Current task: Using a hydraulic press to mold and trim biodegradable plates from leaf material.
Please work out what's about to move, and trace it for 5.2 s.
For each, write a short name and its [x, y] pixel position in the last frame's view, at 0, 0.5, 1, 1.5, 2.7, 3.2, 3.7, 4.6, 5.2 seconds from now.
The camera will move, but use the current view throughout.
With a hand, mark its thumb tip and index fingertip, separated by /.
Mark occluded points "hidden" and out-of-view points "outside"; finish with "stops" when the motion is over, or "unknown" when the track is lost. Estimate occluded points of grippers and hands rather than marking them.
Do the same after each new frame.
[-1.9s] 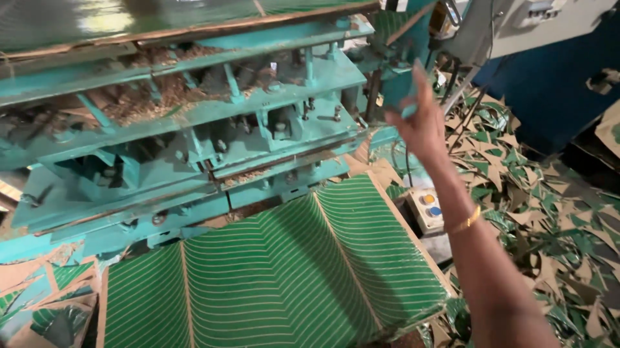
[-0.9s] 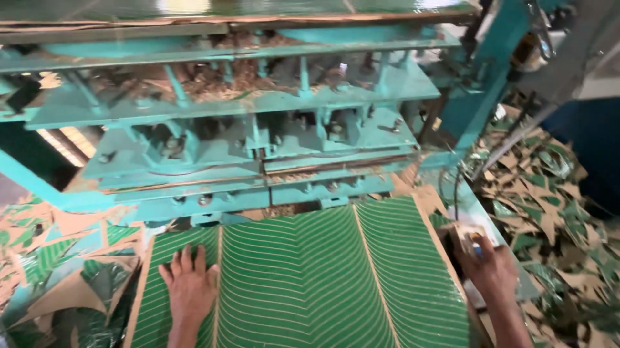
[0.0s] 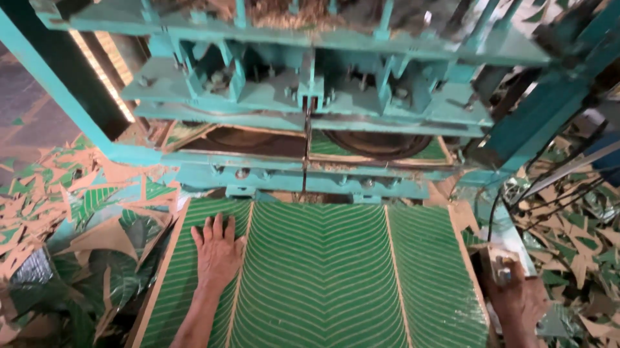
green leaf-print sheet: [325, 276] [325, 276] [333, 275] [341, 271] [352, 267] [339, 255] [314, 199] [320, 137] [312, 131]
green leaf-print offcut frame: [378, 147] [378, 147] [378, 147] [378, 147] [366, 150] [186, 148] [183, 179] [178, 235] [178, 235]
left hand: [242, 238]/[229, 215] [260, 235]/[243, 212] [179, 253]/[164, 252] [163, 238]/[159, 237] [327, 155]/[329, 152] [90, 221]/[82, 228] [142, 272]/[132, 230] [179, 138]/[171, 131] [210, 254]/[203, 233]
right hand: [486, 274]/[510, 265] [497, 275]/[513, 264] [504, 328]/[512, 330] [509, 323]/[518, 327] [519, 345]/outside [508, 322]/[519, 319] [478, 217]/[485, 212] [459, 156]/[462, 156] [496, 239]/[517, 231]

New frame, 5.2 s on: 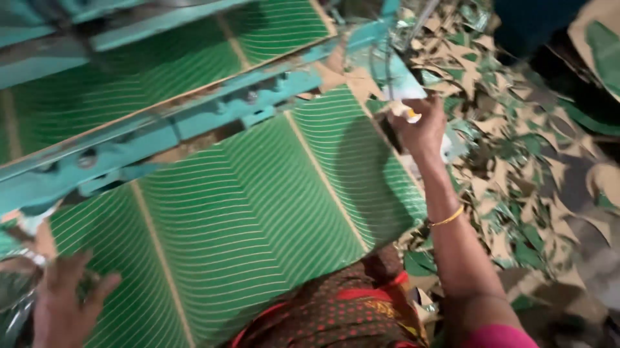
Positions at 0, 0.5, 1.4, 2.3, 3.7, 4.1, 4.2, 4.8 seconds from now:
green leaf-print sheet: [247, 232] [247, 232] [247, 232] [249, 230] hidden [89, 50] outside outside
left hand: [111, 276]/[87, 260] [124, 281]/[81, 271] [119, 283]/[75, 272] [63, 313]/[49, 315] unknown
right hand: [391, 117]/[406, 101] [401, 146]/[414, 132] [408, 158]/[425, 145] [416, 183]/[427, 183] unknown

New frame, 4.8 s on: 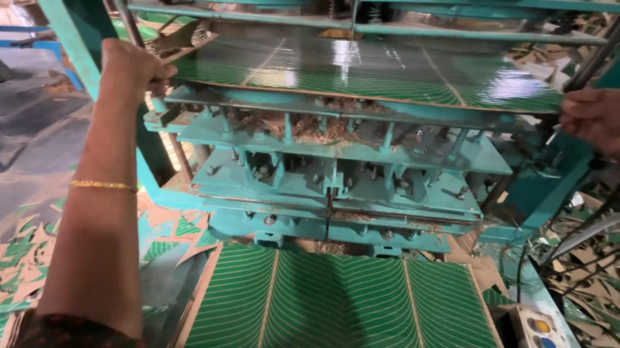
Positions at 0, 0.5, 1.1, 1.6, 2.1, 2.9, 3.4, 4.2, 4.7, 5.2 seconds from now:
green leaf-print sheet: [358, 70] [334, 67] hidden hidden hidden hidden hidden hidden hidden hidden
triangular green offcut: hidden hidden hidden hidden hidden hidden hidden hidden [437, 203] [446, 190]
left hand: [170, 63]/[159, 68] [150, 73]/[147, 75] [214, 226]/[203, 217] [239, 288]/[223, 272] [242, 299]/[226, 277] [244, 298]/[228, 277] [239, 298]/[223, 275] [364, 213]/[365, 194] [360, 234]/[360, 210] [350, 325]/[343, 287]
right hand: [570, 110]/[574, 109] [538, 103]/[544, 105] [504, 254]/[524, 240] [520, 330]/[539, 315] [508, 338]/[528, 320] [503, 334]/[527, 313] [506, 345]/[532, 324] outside/[490, 337] outside/[540, 347] [409, 221]/[420, 190]

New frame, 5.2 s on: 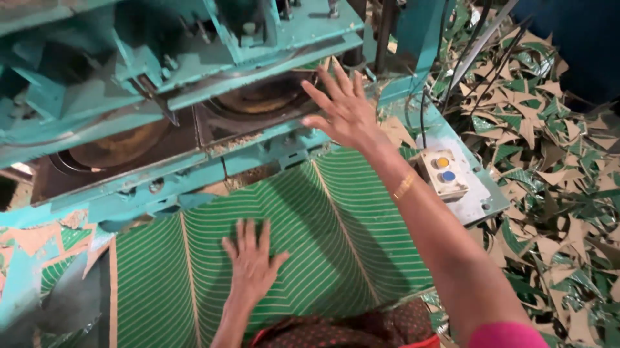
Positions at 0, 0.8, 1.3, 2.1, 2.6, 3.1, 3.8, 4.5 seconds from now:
green leaf-print sheet: [276, 251] [276, 251] [290, 259] [291, 239] [290, 266] [278, 257] [237, 185] [216, 141]
left hand: [287, 251]/[268, 219] [276, 253]/[251, 225] [198, 282]/[175, 266] [118, 338]/[104, 338] [127, 339]/[109, 342] outside [35, 305]/[34, 306] [46, 213]/[35, 206]
right hand: [306, 123]/[307, 81] [439, 177]/[462, 164] [443, 238]/[455, 240] [461, 241]/[464, 237] [443, 250]/[437, 220] [437, 246]/[442, 216] [412, 177]/[418, 162] [369, 108]/[374, 103]

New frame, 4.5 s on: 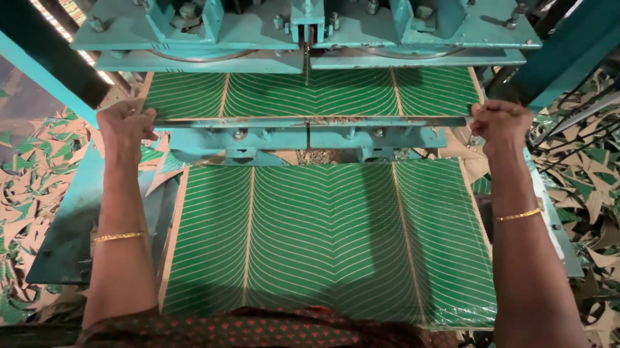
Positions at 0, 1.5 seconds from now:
green leaf-print sheet: [310, 94] [298, 75]
left hand: [152, 109]/[143, 101] [225, 237]/[202, 206]
right hand: [478, 106]/[486, 102] [514, 220]/[530, 212]

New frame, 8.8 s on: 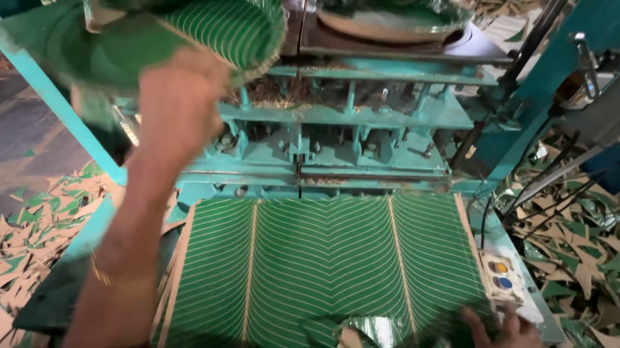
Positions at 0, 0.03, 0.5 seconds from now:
pressed green leaf plate with trim: [165, 43] [173, 54] [325, 272]
left hand: [206, 100]/[221, 77] [223, 121]/[233, 104] outside/[358, 322]
right hand: [471, 313]/[507, 294] [467, 306]/[495, 292] [389, 297]/[397, 272]

